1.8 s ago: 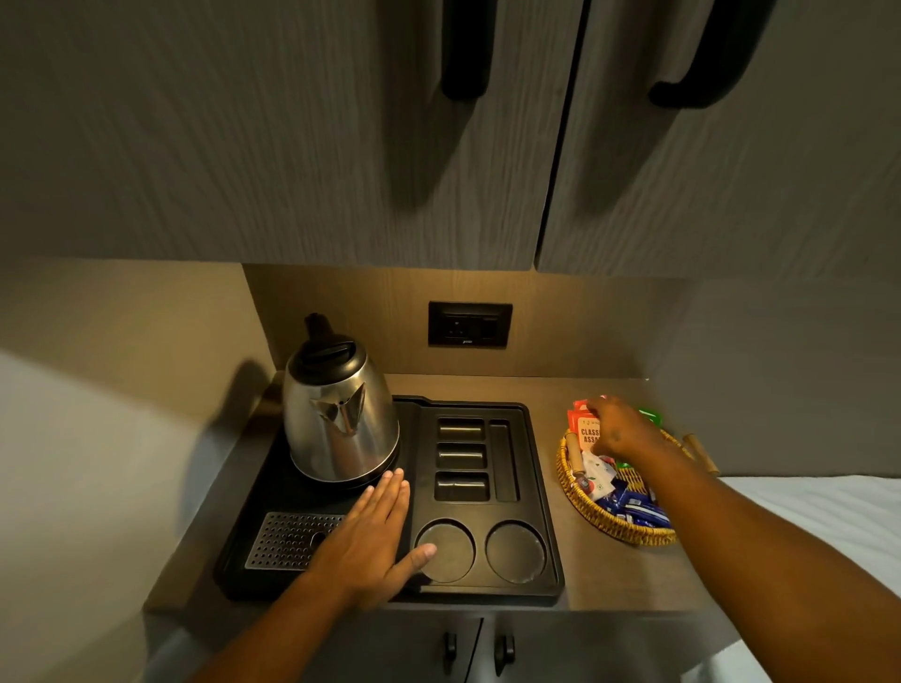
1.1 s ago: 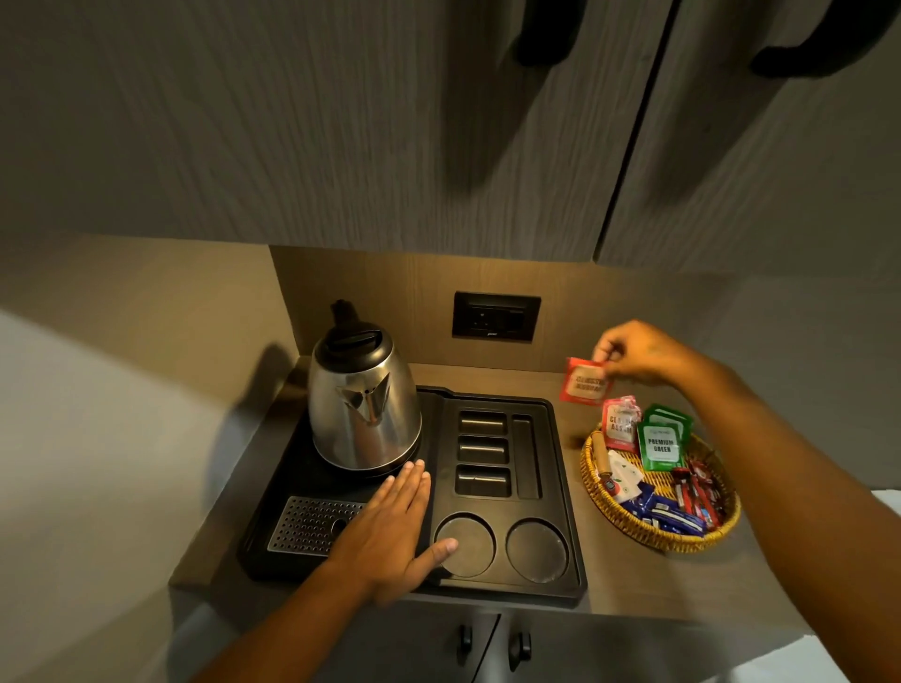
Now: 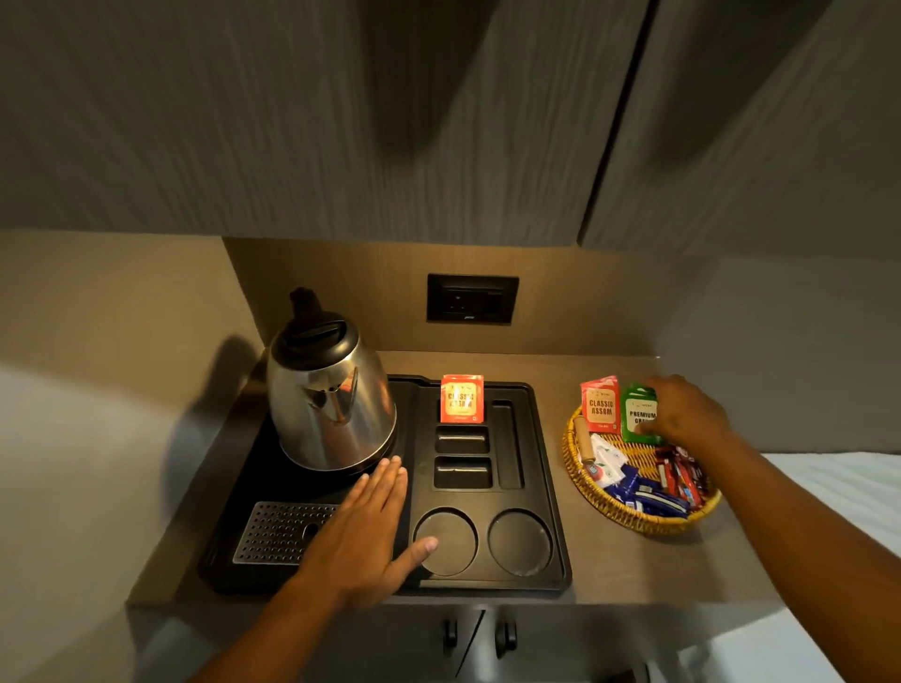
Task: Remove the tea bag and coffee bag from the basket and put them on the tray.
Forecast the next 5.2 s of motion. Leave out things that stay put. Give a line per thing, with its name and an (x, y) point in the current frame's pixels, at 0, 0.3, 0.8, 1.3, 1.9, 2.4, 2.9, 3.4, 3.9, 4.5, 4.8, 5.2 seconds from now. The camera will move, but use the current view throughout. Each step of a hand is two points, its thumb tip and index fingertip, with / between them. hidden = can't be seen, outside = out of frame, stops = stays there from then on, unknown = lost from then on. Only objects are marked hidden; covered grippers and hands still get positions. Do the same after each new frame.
green tea bags: (641, 415) (645, 413) (562, 389) (458, 425) stops
white sachets with red logo: (607, 456) (607, 456) (607, 456) (607, 456) (607, 456) (595, 434) (461, 466) stops
blue sachet: hidden hidden hidden hidden hidden hidden hidden hidden (606, 430) (502, 424) stops
red coffee stick: hidden hidden hidden hidden hidden hidden hidden hidden hidden hidden (651, 468) (552, 427)
right hand: (636, 436)/(644, 392) (641, 428)/(654, 398) (578, 385)/(572, 379) (464, 418)/(463, 402) (603, 446)/(604, 415) (607, 431)/(613, 442) (485, 453)/(482, 433) (607, 490)/(634, 484) (598, 433)/(609, 435) (603, 431)/(617, 428) (657, 501)/(668, 484) (549, 435)/(555, 446)

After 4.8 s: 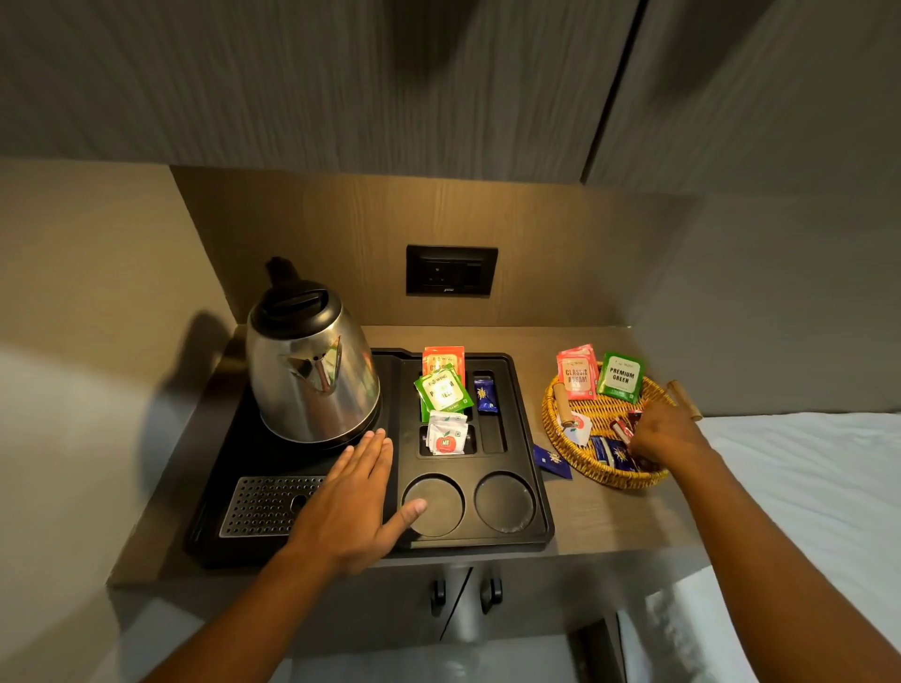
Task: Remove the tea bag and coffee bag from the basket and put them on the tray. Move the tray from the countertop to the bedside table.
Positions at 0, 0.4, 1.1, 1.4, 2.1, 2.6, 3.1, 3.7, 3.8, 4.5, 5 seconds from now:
red tea bag: (443, 360) (443, 360) (443, 360) (443, 360) (443, 360) (443, 360) (433, 351) (687, 400) (880, 491) hidden hidden
green tea bags: (442, 391) (442, 391) (442, 391) (442, 391) (442, 391) (442, 391) (433, 383) (685, 449) (875, 553) hidden hidden
white sachets with red logo: (446, 434) (446, 434) (446, 434) (446, 434) (446, 434) (446, 434) (437, 425) (684, 512) (866, 629) hidden hidden
blue sachet: (486, 394) (486, 394) (486, 394) (486, 394) (486, 394) (486, 394) (478, 381) (757, 468) outside hidden hidden
blue sachet: (552, 462) (552, 462) (542, 456) (514, 384) (482, 387) (482, 387) (477, 376) (756, 458) outside hidden hidden
red coffee stick: (624, 430) (533, 393) (491, 427) (491, 427) (491, 427) (491, 427) (487, 417) (755, 517) outside hidden hidden
black tray: (383, 452) (383, 452) (383, 452) (383, 452) (383, 452) (386, 457) (371, 444) (578, 515) (730, 619) hidden hidden
steel electric kettle: (311, 363) (311, 363) (311, 363) (311, 363) (311, 363) (311, 363) (291, 345) (514, 352) (683, 419) hidden hidden
left hand: (420, 499)/(388, 433) (420, 500)/(388, 434) (419, 499)/(386, 433) (420, 499)/(388, 433) (370, 481)/(362, 448) (240, 424)/(234, 444) (209, 405)/(202, 438) (405, 425)/(388, 452) (508, 462)/(482, 497) unknown
right hand: (630, 459)/(640, 443) (530, 401)/(536, 410) (552, 465)/(543, 455) (500, 403)/(516, 398) (520, 447)/(522, 446) (516, 448)/(514, 455) (517, 429)/(515, 435) (841, 570)/(843, 560) outside unknown

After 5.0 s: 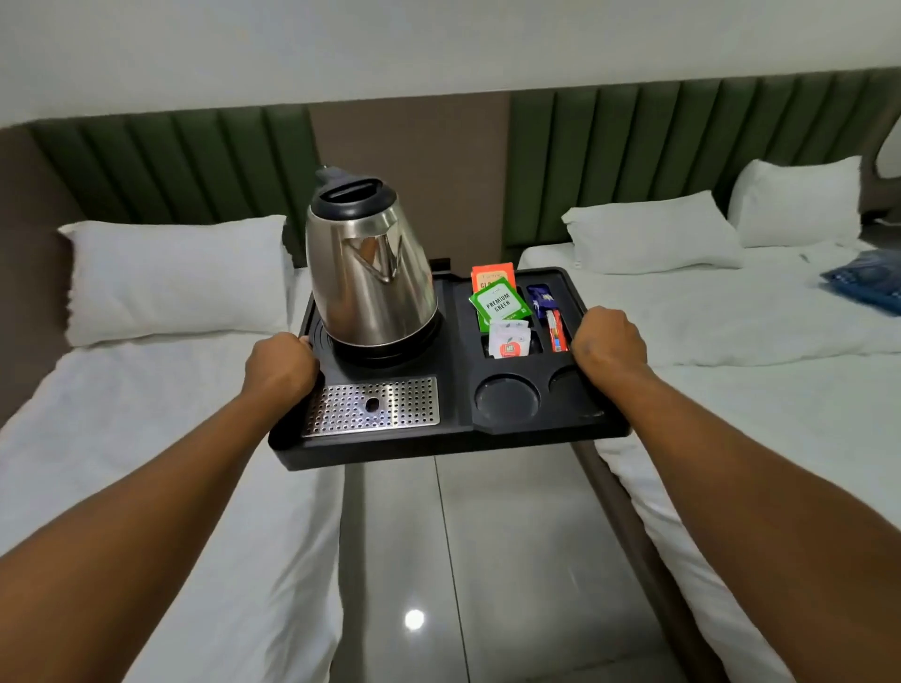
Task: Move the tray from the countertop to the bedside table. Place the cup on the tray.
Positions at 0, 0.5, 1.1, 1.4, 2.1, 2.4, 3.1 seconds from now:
red tea bag: (493, 276) (455, 224) (433, 276) (424, 286) stops
green tea bags: (500, 303) (459, 240) (435, 286) (426, 296) stops
white sachets with red logo: (510, 339) (464, 258) (438, 298) (429, 307) stops
blue sachet: (542, 300) (482, 238) (450, 284) (440, 294) stops
blue sachet: (541, 296) (481, 236) (450, 283) (440, 292) stops
red coffee stick: (556, 331) (489, 254) (453, 294) (443, 303) stops
black tray: (446, 363) (433, 262) (417, 299) (410, 307) stops
steel electric kettle: (369, 266) (394, 214) (392, 271) (385, 283) stops
white cup: (474, 300) (474, 300) (474, 300) (474, 300) (474, 300) (474, 300) (435, 309)
white cup: (490, 297) (490, 297) (490, 297) (490, 297) (490, 297) (488, 298) (456, 309)
left hand: (302, 337)/(294, 361) (362, 248)/(360, 266) (371, 298)/(369, 306) (365, 305)/(363, 316) (367, 307)/(363, 315) (465, 308)/(455, 298) (440, 315)/(429, 305)
right hand: (588, 333)/(589, 333) (500, 247)/(501, 252) (463, 289)/(463, 293) (453, 300)/(454, 302) (457, 294)/(459, 298) (485, 299)/(490, 285) (445, 307)/(456, 298)

